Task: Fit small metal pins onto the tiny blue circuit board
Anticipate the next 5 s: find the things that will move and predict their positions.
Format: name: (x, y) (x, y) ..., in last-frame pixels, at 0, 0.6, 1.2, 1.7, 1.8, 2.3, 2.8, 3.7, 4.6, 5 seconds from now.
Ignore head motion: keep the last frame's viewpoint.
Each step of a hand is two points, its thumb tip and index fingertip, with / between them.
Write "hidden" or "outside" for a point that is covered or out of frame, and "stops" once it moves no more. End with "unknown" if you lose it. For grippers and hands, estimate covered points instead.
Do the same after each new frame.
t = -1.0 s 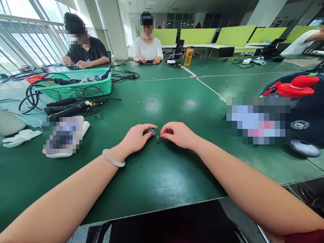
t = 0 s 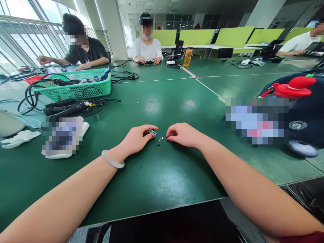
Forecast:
small silver metal pin: (160, 140) (160, 140) (160, 140) (160, 140) (160, 140) (160, 140) (160, 140) (160, 140) (153, 145) (155, 141)
left hand: (154, 134)/(158, 129) (157, 136)/(160, 130) (160, 139)/(159, 134) (158, 138)/(157, 133) (159, 138)/(158, 133) (159, 140)/(158, 135) (159, 141)/(159, 136) (159, 142)/(158, 136) (153, 131)/(152, 126) (153, 134)/(154, 129)
right hand: (169, 138)/(169, 138) (164, 135)/(164, 138) (160, 133)/(157, 136) (160, 131)/(157, 134) (160, 132)/(157, 134) (159, 132)/(158, 136) (159, 136)/(158, 138) (163, 133)/(161, 136) (155, 146)/(155, 144) (157, 141)/(159, 143)

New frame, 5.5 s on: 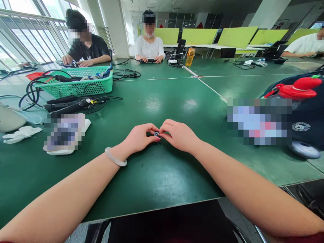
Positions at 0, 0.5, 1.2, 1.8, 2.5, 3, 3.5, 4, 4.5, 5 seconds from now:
tiny blue circuit board: (156, 134) (157, 135) (151, 129) (154, 131) (155, 131) (156, 130) (155, 130) (156, 130) (157, 134) (157, 135)
tiny black component: hidden hidden (161, 144) (161, 133) (160, 131) hidden hidden hidden hidden hidden
left hand: (160, 139)/(159, 134) (161, 141)/(160, 136) (154, 133)/(152, 128) (159, 135)/(155, 132) (160, 135)/(158, 129) (158, 134)/(157, 130) (158, 133)/(158, 128) (159, 135)/(158, 129) (160, 138)/(159, 132) (160, 141)/(158, 136)
right hand: (161, 134)/(161, 136) (162, 134)/(161, 136) (162, 143)/(162, 144) (163, 133)/(164, 135) (163, 130)/(163, 133) (164, 137)/(165, 141) (163, 138)/(164, 141) (171, 137)/(169, 136) (167, 130)/(167, 134) (161, 133)/(159, 135)

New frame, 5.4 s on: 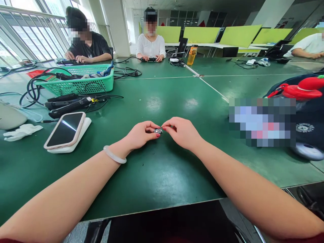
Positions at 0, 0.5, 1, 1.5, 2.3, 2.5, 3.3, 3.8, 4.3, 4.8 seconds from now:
tiny blue circuit board: (158, 131) (158, 129) (132, 119) hidden hidden hidden (154, 119) (152, 121) (143, 116) hidden
left hand: (161, 136)/(160, 131) (160, 129)/(163, 124) (135, 122)/(138, 117) unknown
right hand: (164, 128)/(162, 130) (161, 131)/(162, 132) (162, 128)/(165, 134) (170, 122)/(170, 128) stops

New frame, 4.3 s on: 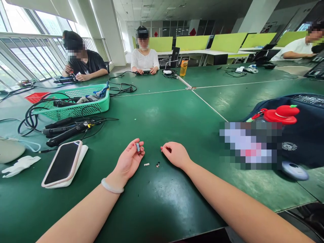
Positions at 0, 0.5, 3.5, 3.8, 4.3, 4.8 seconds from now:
tiny blue circuit board: (138, 147) hidden (146, 160) (148, 159) (150, 155) (152, 158)
left hand: (138, 143)/(138, 141) (152, 156)/(154, 155) (130, 170)/(135, 149) (152, 160)/(154, 151) (149, 156)/(156, 152) (155, 160)/(157, 157)
right hand: (162, 147)/(164, 154) (163, 147)/(164, 154) (188, 157)/(181, 139) (159, 163)/(156, 161) (160, 156)/(157, 159) (158, 156)/(157, 158)

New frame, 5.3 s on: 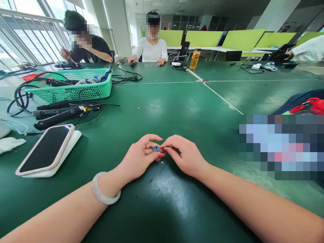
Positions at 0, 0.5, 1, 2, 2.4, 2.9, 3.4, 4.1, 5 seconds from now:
tiny blue circuit board: (157, 148) (159, 148) (160, 151) (159, 153) (153, 146) (150, 145) (149, 146) (160, 155) (157, 148)
left hand: (160, 154)/(161, 141) (160, 152)/(165, 139) (161, 155)/(166, 141) (161, 157)/(167, 141) (159, 149)/(160, 143) (154, 146)/(157, 145) (155, 148)/(156, 144) (165, 161)/(164, 156) (160, 152)/(159, 146)
right hand: (167, 147)/(162, 151) (164, 149)/(162, 152) (164, 151)/(165, 154) (163, 155)/(165, 156) (164, 158)/(165, 160) (166, 158)/(165, 163) (165, 161)/(166, 165) (167, 155)/(165, 158) (162, 162)/(165, 164)

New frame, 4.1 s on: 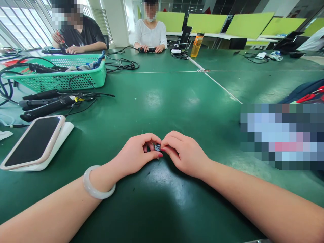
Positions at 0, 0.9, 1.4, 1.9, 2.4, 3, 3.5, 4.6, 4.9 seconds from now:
tiny blue circuit board: (157, 147) (154, 141) (154, 141) (154, 140) (154, 140) (155, 145) (156, 148) (155, 144) (156, 145)
small silver metal pin: (149, 150) (149, 150) (155, 158) (157, 156) (156, 154) (159, 146) hidden (160, 146) (161, 146)
left hand: (162, 153)/(161, 148) (157, 145)/(156, 138) (157, 145)/(156, 139) (156, 144)/(155, 138) (156, 145)/(155, 139) (159, 150)/(158, 145) (162, 154)/(160, 147) (161, 150)/(155, 145) (161, 151)/(156, 145)
right hand: (165, 148)/(162, 151) (159, 155)/(162, 157) (158, 156)/(161, 158) (161, 151)/(163, 151) (158, 153)/(161, 155) (162, 146)/(161, 150) (161, 146)/(161, 148) (165, 145)/(165, 149) (167, 145)/(166, 148)

